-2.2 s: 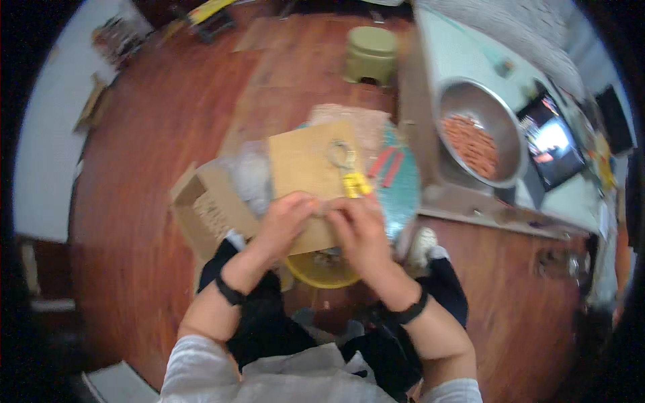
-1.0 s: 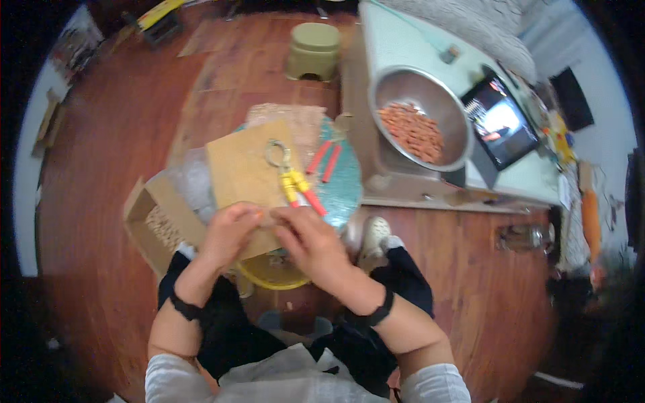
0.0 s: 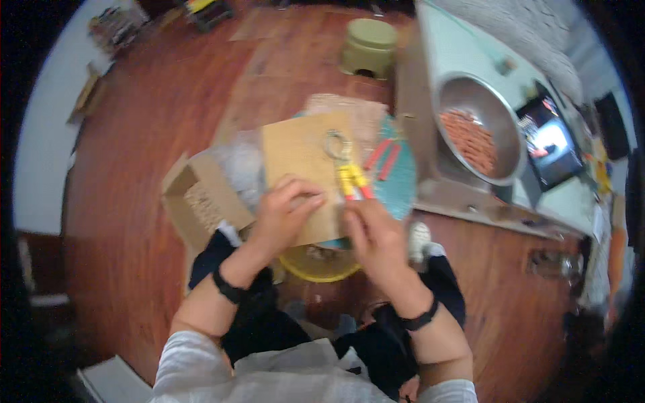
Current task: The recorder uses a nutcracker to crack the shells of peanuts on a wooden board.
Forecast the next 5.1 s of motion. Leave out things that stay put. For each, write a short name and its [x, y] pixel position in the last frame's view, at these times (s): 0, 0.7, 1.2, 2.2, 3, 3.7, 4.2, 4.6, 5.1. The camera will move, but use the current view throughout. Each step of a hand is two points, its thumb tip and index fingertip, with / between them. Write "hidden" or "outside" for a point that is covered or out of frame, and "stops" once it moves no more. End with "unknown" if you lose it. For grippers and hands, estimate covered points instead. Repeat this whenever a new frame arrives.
peanut in its shell: [324, 198] [318, 199] [308, 195] [313, 191] [304, 207] [302, 205] [301, 204] [298, 203] [301, 209]
left hand: [318, 200]/[317, 193] [312, 199]/[305, 189] [303, 197]/[299, 184] [310, 189]/[316, 183] [298, 198]/[305, 196] [294, 195]/[304, 197] [292, 194]/[297, 201] [290, 196]/[293, 202] [296, 199]/[294, 206]
right hand: [351, 216]/[349, 210] [337, 219]/[335, 212] [331, 216]/[334, 216] [339, 220]/[339, 214] [302, 220]/[313, 204] [301, 219]/[312, 205] [304, 219]/[312, 209] [305, 219]/[312, 213] [302, 224]/[313, 213]

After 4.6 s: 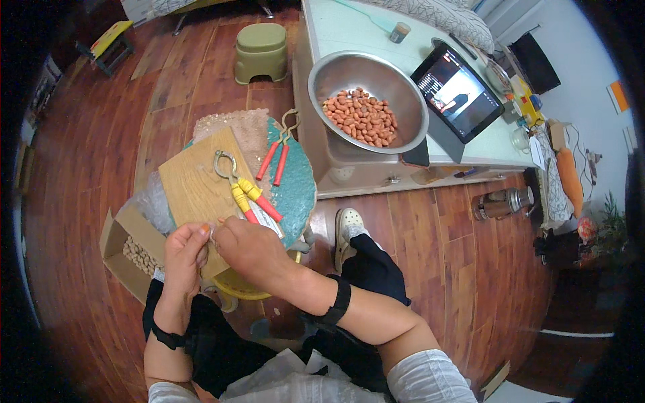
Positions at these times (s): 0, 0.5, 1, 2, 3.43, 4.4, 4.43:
right hand: [222, 244]/[225, 237] [221, 250]/[226, 237] [221, 247]/[223, 232] [213, 250]/[221, 239] [244, 206]/[241, 203] [245, 221]/[247, 222] [244, 221]/[247, 223]

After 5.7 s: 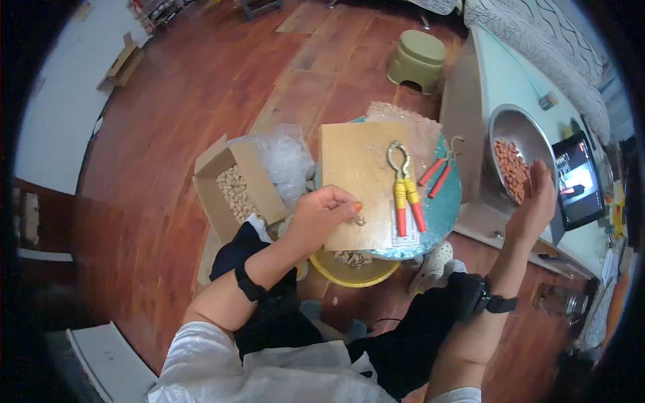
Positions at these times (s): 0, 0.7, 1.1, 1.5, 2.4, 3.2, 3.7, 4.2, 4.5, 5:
nutcracker with yellow and red handles: [405, 186] [405, 186] [405, 186] [405, 186] [405, 186] [405, 186] [399, 184] [407, 191] [408, 214] [395, 228]
peanut in its shell: [360, 219] [363, 258] hidden hidden hidden hidden hidden hidden hidden hidden
peanut in its shell: hidden hidden [351, 269] [355, 252] [362, 214] [360, 210] [350, 202] [353, 201] [357, 197] [359, 198]
left hand: [356, 207]/[354, 206] [359, 274]/[354, 268] [355, 239]/[376, 268] [327, 189]/[377, 211] [348, 208]/[355, 206] [346, 214]/[345, 203] [340, 204]/[340, 198] [346, 204]/[344, 195] [348, 199]/[347, 191] [354, 202]/[349, 198]
right hand: [549, 172]/[540, 160] [490, 177]/[489, 166] [478, 184]/[478, 175] [364, 245]/[366, 231] [368, 221]/[375, 213] [380, 216]/[383, 202] [386, 211]/[411, 183] [407, 212]/[420, 191] [409, 229]/[416, 216] [401, 248]/[398, 234]

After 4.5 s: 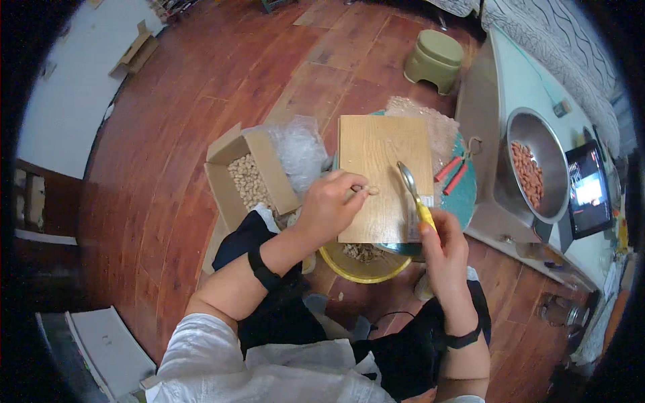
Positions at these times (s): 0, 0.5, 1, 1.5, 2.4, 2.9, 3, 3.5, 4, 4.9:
nutcracker with yellow and red handles: [422, 210] [408, 223] [408, 224] [402, 227] [398, 230] [390, 227] [391, 226] [387, 224] stops
left hand: [362, 192]/[362, 183] [368, 195]/[363, 191] [369, 197]/[364, 191] [369, 198]/[363, 192] [368, 198]/[363, 193] [358, 201]/[357, 192] [354, 201]/[352, 194] [350, 201]/[346, 195] stops
right hand: [422, 225]/[430, 212] [414, 243]/[411, 230] [415, 240]/[413, 231] [409, 242]/[408, 231] [405, 246]/[404, 232] [394, 245]/[397, 231] [394, 244]/[397, 230] [390, 245]/[393, 229] stops

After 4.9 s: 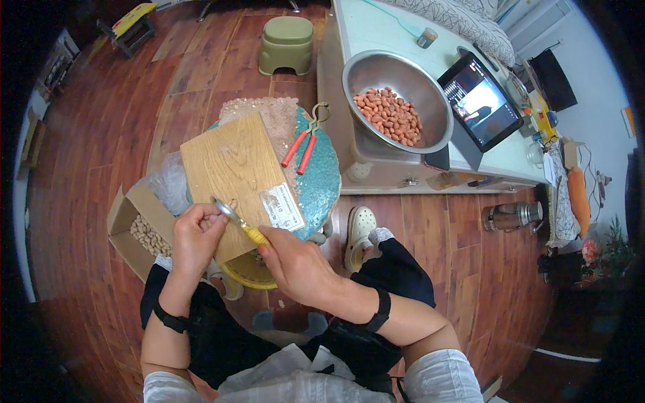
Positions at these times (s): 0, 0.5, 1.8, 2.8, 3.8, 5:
nutcracker with yellow and red handles: [251, 232] [257, 225] [280, 223] [269, 223] [265, 228] [256, 169]
left hand: [222, 220]/[215, 216] [223, 211]/[216, 205] [226, 207]/[217, 211] [227, 209]/[216, 216] [227, 207]/[215, 218] [222, 216]/[211, 219]
right hand: [264, 248]/[264, 234] [268, 244]/[270, 222] [292, 239]/[288, 225] [281, 240]/[278, 229] [277, 240]/[277, 232] [250, 204]/[247, 180]

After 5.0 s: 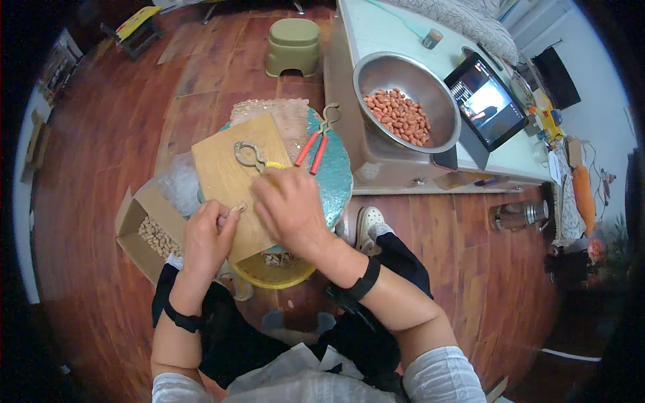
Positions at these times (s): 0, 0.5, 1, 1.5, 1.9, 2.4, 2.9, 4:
peanut in its shell: [239, 209] [242, 214] [242, 204] [240, 206] [259, 209] [259, 213] [260, 214] [257, 221]
left hand: [234, 215]/[223, 219] [241, 219]/[234, 217] [237, 208]/[236, 199] [236, 207]/[244, 206] [247, 207]/[258, 204] [249, 208]/[262, 204] [252, 211]/[263, 208] [251, 214]/[261, 216]
right hand: [263, 204]/[260, 180] [254, 221]/[252, 213] [252, 210]/[252, 200] [251, 211]/[251, 204] [267, 202]/[264, 200] [282, 205]/[281, 208] [293, 253]/[286, 242] [409, 126]/[420, 114]

